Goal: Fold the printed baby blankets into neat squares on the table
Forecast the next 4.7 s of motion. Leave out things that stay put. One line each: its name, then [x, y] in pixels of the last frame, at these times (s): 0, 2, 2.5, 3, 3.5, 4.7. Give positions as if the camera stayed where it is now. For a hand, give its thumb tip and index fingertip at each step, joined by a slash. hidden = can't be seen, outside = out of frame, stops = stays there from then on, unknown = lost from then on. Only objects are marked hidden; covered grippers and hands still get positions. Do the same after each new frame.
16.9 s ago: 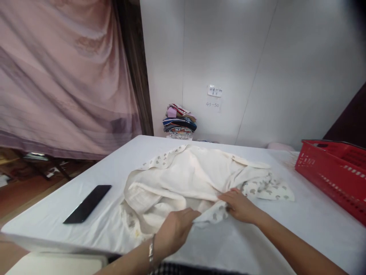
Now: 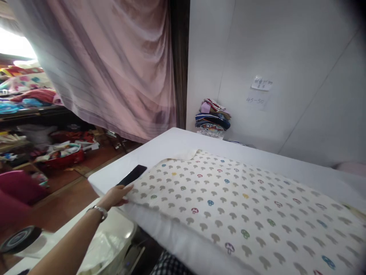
cream mushroom-print baby blanket: [240, 208] hidden [248, 205] [239, 199] [240, 196] [259, 212]

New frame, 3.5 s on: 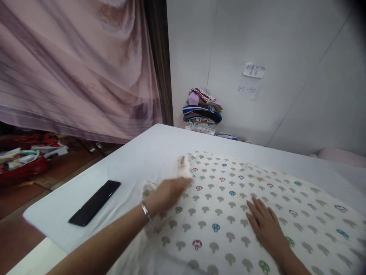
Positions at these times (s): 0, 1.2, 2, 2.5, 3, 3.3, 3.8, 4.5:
cream mushroom-print baby blanket: [243, 214] [266, 231] [254, 228] [250, 225] [249, 225] [250, 225] [239, 212] [227, 194]
left hand: [184, 192]/[191, 186] [197, 175]/[197, 176] [203, 182]/[204, 174] [200, 180]/[203, 175] [204, 184]/[204, 176] [198, 179]/[199, 175] [180, 148]/[180, 150] [176, 143]/[172, 145]
right hand: [249, 217]/[247, 204] [250, 216]/[247, 204] [202, 177]/[203, 182] [203, 175]/[204, 182] [202, 173]/[202, 176] [199, 174]/[198, 173] [243, 208]/[239, 203] [249, 222]/[245, 209]

